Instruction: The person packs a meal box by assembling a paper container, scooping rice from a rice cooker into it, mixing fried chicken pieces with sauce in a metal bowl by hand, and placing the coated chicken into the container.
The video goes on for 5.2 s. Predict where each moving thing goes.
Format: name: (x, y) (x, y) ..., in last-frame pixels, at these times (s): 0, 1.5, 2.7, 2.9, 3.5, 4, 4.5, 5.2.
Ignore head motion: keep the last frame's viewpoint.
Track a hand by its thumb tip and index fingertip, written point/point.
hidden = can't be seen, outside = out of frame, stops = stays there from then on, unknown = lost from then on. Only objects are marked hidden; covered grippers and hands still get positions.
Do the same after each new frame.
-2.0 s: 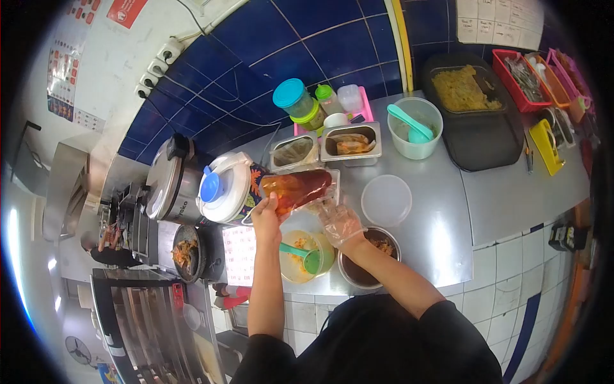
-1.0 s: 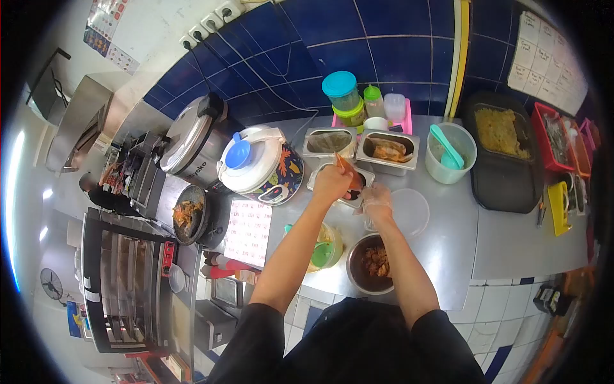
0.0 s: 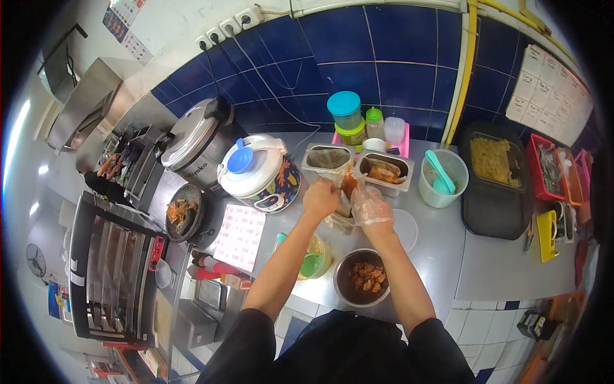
plastic bag of red sauce: (347, 186) (323, 184) stops
steel sauce pan: (338, 207) (321, 205) (324, 192) stops
left hand: (337, 192)/(332, 194) (322, 212)/(329, 206) (296, 319)/(283, 311) (293, 318)/(281, 309) (262, 342)/(248, 328) (193, 342)/(207, 336) (173, 334)/(168, 333) (179, 300)/(182, 295)
right hand: (356, 202)/(358, 187) (374, 222)/(380, 208) (404, 166)/(401, 162) (403, 165)/(402, 159) (412, 254)/(411, 246) (205, 334)/(209, 320) (177, 279)/(181, 274) (169, 275)/(173, 274)

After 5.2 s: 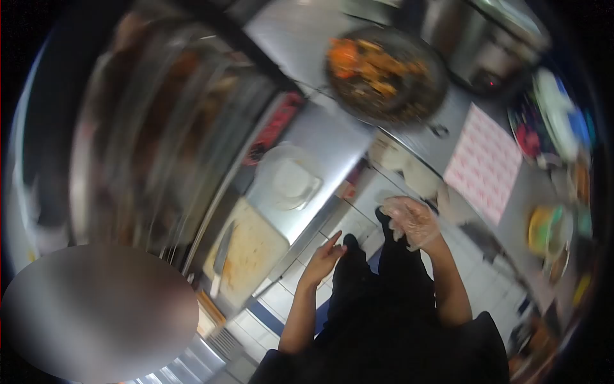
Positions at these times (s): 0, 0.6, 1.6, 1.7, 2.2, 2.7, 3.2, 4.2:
red and white paper meal box: hidden (333, 155) (346, 173) (348, 176) (511, 185) (516, 170) stops
blue plastic rice scoop: (581, 129) (581, 129) (581, 129) (581, 129) (581, 129) (586, 146) (579, 175) (566, 111)
left hand: (346, 249)/(340, 233) (343, 161)/(339, 162) (343, 165)/(340, 164) (356, 185)/(352, 185) (505, 218)/(508, 210) (510, 184)/(521, 153) (563, 195)/(557, 173) (565, 120)/(562, 99)
right hand: (394, 212)/(387, 205) (383, 370)/(379, 371) (421, 327)/(423, 329) (427, 319)/(430, 321) (548, 228)/(550, 219) (587, 163)/(590, 159) unknown

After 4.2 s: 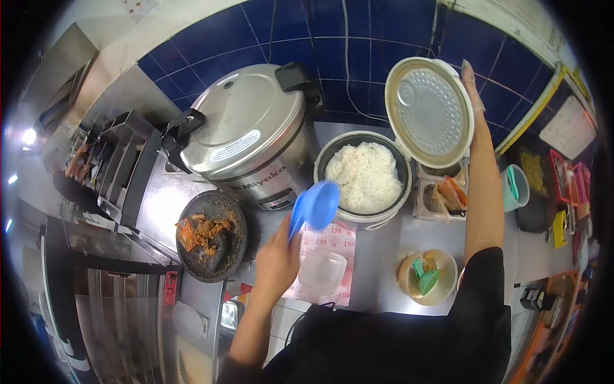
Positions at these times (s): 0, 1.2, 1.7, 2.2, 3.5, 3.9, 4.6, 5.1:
red and white paper meal box: (322, 271) (322, 271) (322, 271) (320, 272) (367, 278) (370, 277) (362, 267) (369, 161)
blue plastic rice scoop: (319, 204) (370, 198) (367, 197) (356, 170) (353, 188) (353, 173) (275, 261) (260, 270)
left hand: (298, 235)/(289, 213) (355, 199)/(356, 193) (347, 195)/(348, 193) (335, 184)/(337, 186) (329, 215)/(322, 195) (334, 197)/(328, 179) (269, 287)/(275, 286) (255, 298)/(261, 294)
right hand: (468, 68)/(445, 75) (370, 220)/(401, 209) (371, 220)/(403, 205) (341, 305)/(341, 290) (378, 302)/(388, 292) (377, 299)/(385, 289) (360, 291)/(361, 281) (380, 191)/(372, 178)

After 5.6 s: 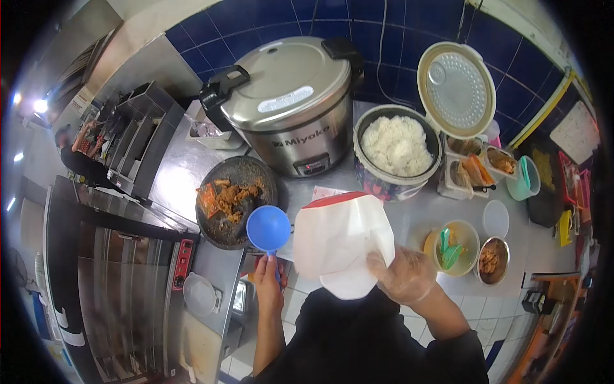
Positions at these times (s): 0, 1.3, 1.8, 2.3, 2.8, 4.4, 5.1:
red and white paper meal box: (343, 242) (386, 279) (450, 332) (496, 373) outside hidden hidden
blue plastic rice scoop: (269, 229) (358, 155) (400, 165) stops
left hand: (270, 256)/(277, 255) (339, 195)/(333, 184) (408, 176)/(404, 152) (441, 326)/(441, 320) (540, 303)/(538, 300) unknown
right hand: (380, 262)/(371, 252) (402, 299)/(409, 278) (433, 358)/(435, 357) (490, 382)/(486, 383) outside unknown

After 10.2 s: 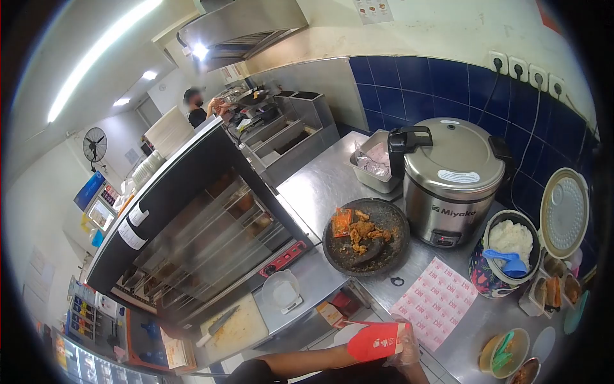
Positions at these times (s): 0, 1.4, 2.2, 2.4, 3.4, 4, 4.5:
red and white paper meal box: (374, 342) (377, 352) (393, 333) (386, 338) (390, 346) (411, 356) (356, 344)
left hand: (375, 342)/(389, 336) (375, 363)/(385, 357) (383, 340)/(395, 328) (397, 348)/(404, 342) (389, 355)/(404, 345) (288, 321)/(303, 318) (363, 360)/(384, 351)
right hand: (403, 335)/(396, 322) (411, 342)/(407, 328) (432, 322)/(419, 308) (419, 324)/(406, 312) (419, 330)/(410, 316) (448, 323)/(420, 312) (386, 342)/(385, 322)

